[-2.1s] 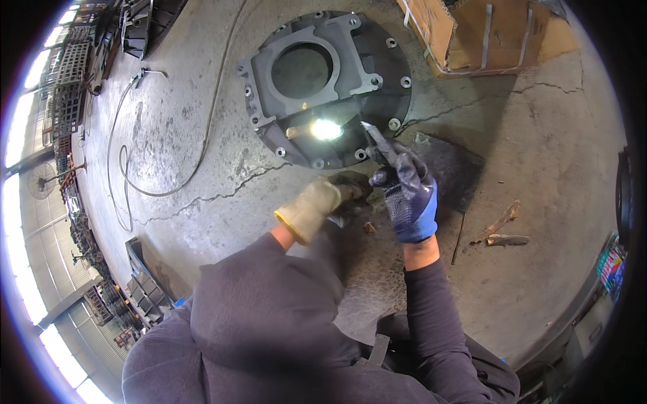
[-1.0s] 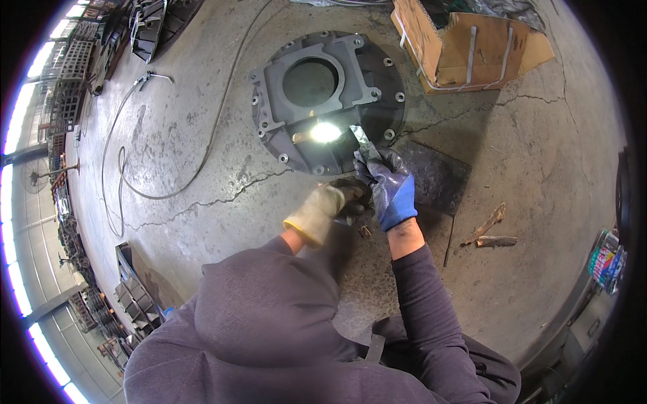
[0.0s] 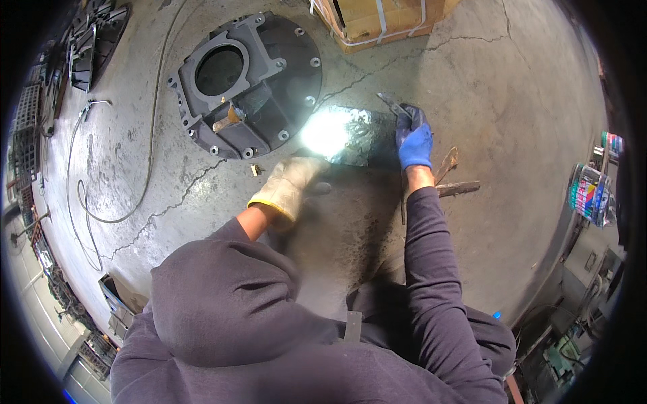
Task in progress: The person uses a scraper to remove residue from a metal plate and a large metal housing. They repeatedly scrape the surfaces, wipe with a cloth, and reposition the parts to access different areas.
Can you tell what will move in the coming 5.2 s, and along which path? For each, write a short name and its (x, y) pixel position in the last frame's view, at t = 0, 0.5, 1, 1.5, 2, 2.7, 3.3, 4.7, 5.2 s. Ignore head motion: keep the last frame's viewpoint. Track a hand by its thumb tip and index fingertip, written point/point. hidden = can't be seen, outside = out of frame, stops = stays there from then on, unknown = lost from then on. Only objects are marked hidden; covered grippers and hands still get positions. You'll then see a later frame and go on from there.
dark rectangular metal plate: (354, 137) (360, 153) (387, 111) (372, 124) (370, 158) (373, 157) (375, 146) (373, 151) (363, 149)
small metal scraper: (392, 105) (409, 112) (444, 62) (478, 69) (456, 110) (405, 165) (399, 167) (440, 120) (445, 120)
left hand: (323, 163)/(324, 168) (324, 162)/(323, 167) (359, 134)/(360, 119) (325, 74)/(334, 71) (316, 104)/(338, 92) (346, 115)/(360, 95) (337, 132)/(337, 103) (294, 110)/(308, 89) (297, 104)/(311, 93)
right hand: (403, 118)/(404, 110) (413, 124)/(414, 121) (445, 69)/(444, 72) (523, 113)/(498, 84) (485, 136)/(464, 116) (430, 168)/(416, 157) (426, 168)/(414, 151) (463, 133)/(455, 119) (473, 142)/(470, 119)

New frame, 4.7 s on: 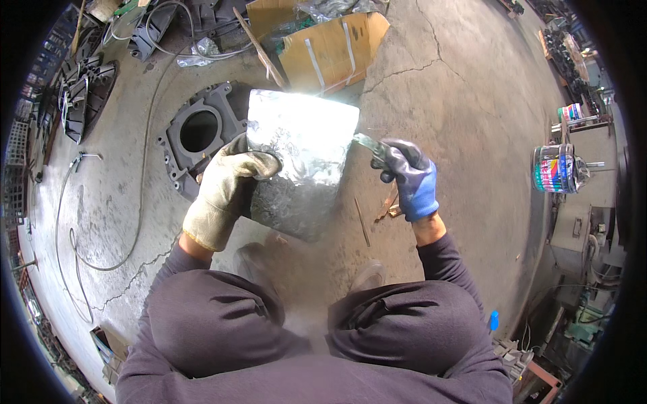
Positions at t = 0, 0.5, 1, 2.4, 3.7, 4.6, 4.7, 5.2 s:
dark rectangular metal plate: (298, 162) (295, 164) (283, 152) (296, 169) (301, 177) (305, 184) stops
small metal scraper: (371, 145) (363, 140) (378, 152) (362, 158) (353, 156) (351, 162) (357, 152) (354, 150)
left hand: (257, 155)/(266, 139) (259, 151)/(268, 143) (247, 148)/(254, 138) (266, 158)/(268, 145) (276, 169)/(276, 151) (280, 173)/(282, 155) stops
right hand: (391, 150)/(384, 141) (392, 151)/(380, 134) (401, 164)/(402, 139) (382, 170)/(375, 148) (375, 165)/(365, 147) (373, 165)/(366, 148) (376, 159)/(371, 143) (372, 163)/(369, 142)

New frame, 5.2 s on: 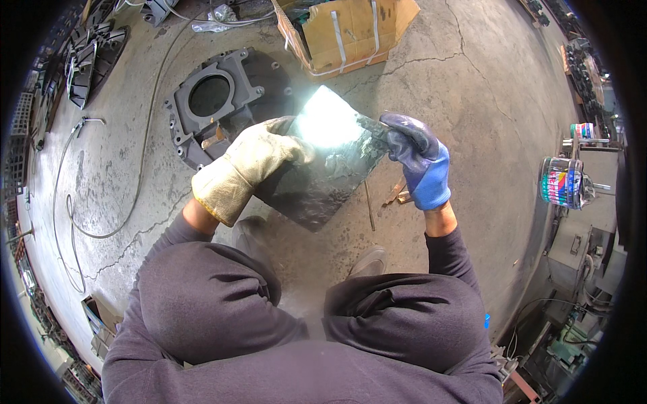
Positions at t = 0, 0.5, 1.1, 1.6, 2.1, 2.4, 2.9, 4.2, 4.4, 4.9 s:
dark rectangular metal plate: (320, 160) (319, 161) (321, 179) (324, 184) (319, 185) (317, 177) (318, 178) (309, 160) stops
small metal scraper: (374, 128) (381, 130) (380, 141) (385, 143) (387, 154) (413, 125) (389, 152) (389, 145) (384, 152) (382, 151)
left hand: (297, 142)/(302, 127) (294, 145)/(301, 133) (293, 153)/(302, 148) (292, 153)/(299, 137) (290, 163)/(303, 149) (287, 162)/(300, 143) (286, 157)/(297, 142) (285, 149)/(291, 137) (285, 151)/(292, 135) (285, 159)/(293, 140)
right hand: (391, 145)/(390, 123) (406, 148)/(404, 127) (401, 148)/(395, 132) (415, 145)/(409, 131) (421, 151)/(411, 144) (441, 145)/(429, 122) (412, 149)/(395, 136) (418, 166)/(416, 147) (413, 167)/(410, 148) (411, 165)/(404, 148)

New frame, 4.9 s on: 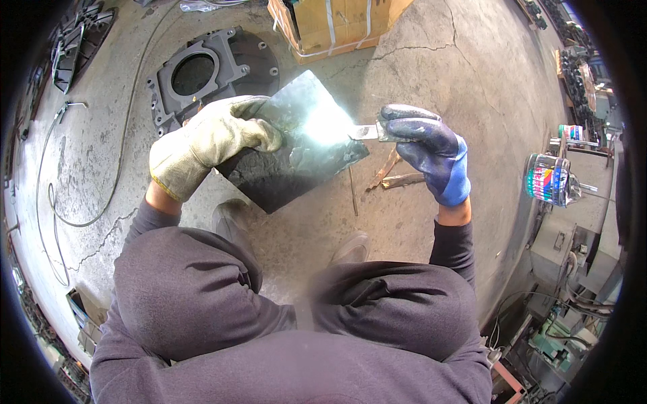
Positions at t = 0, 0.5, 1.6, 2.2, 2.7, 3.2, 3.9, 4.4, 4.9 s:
dark rectangular metal plate: (293, 143) (293, 141) (290, 143) (288, 147) (290, 145) (291, 142) (291, 163) (306, 156) (306, 152)
small metal scraper: (370, 132) (371, 131) (357, 134) (350, 135) (349, 131) (346, 135) (356, 118) (289, 96) (230, 135)
left hand: (269, 138)/(277, 119) (267, 139)/(280, 113) (261, 151)/(280, 118) (263, 140)/(271, 118) (263, 135)/(275, 114) (274, 137)/(281, 115) (276, 151)/(289, 145) (291, 165)/(291, 165) (231, 192)/(229, 191)
right hand: (399, 148)/(393, 130) (395, 141)/(391, 127) (393, 134)/(375, 124) (383, 139)/(374, 127) (376, 132)/(366, 120) (374, 137)/(365, 125) (387, 123)/(384, 108) (317, 89)/(308, 86) (245, 144)/(235, 142)

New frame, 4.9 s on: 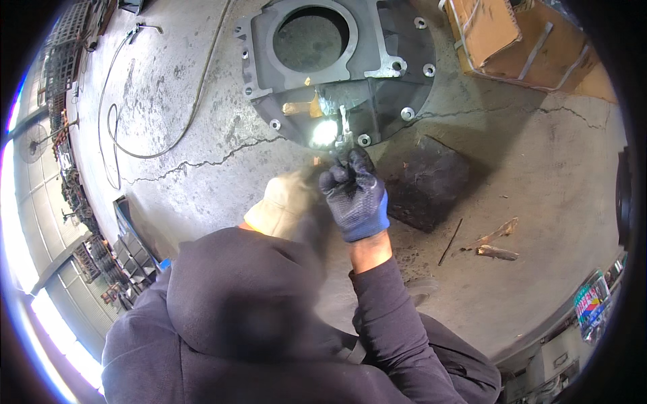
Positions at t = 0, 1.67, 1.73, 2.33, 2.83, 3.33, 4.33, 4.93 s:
small metal scraper: (346, 131) (325, 134) stops
left hand: (325, 190)/(323, 184) (311, 185)/(311, 173) (311, 185)/(312, 172) (306, 188)/(308, 175) (310, 182)/(312, 170) (320, 177)/(318, 165) (314, 182)/(313, 169) (315, 177)/(313, 165)
right hand: (362, 153)/(350, 141) (337, 147)/(332, 136) (336, 149)/(333, 138) (340, 149)/(333, 140) (334, 152)/(327, 143) (335, 147)/(328, 142) (333, 153)/(326, 150) (331, 148)/(325, 141)

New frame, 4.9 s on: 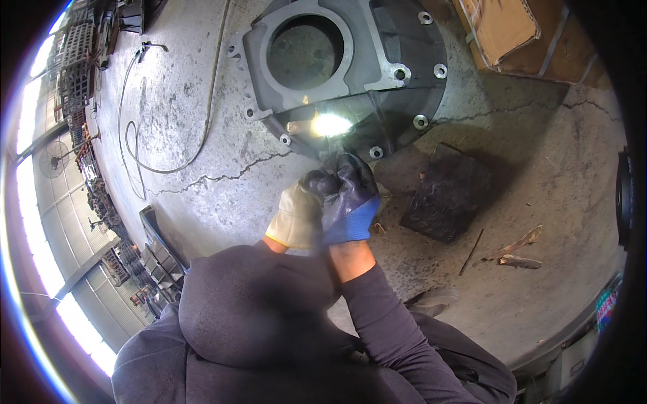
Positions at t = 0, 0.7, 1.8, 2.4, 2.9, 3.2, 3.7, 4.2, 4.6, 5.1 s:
left hand: (330, 190)/(328, 177) (329, 189)/(328, 175) (324, 185)/(327, 177) (324, 185)/(328, 174) (324, 192)/(326, 181) (323, 198)/(327, 186) (325, 194)/(327, 184) (324, 193)/(327, 184) (321, 178)/(331, 180) (321, 183)/(326, 183)
right hand: (343, 162)/(337, 153) (352, 153)/(349, 146) (361, 154)/(352, 145) (359, 154)/(349, 145) (353, 157)/(350, 148) (352, 156)/(348, 144) (353, 144)/(346, 140) (355, 145)/(354, 137) (353, 148)/(359, 151) (357, 153)/(352, 147)

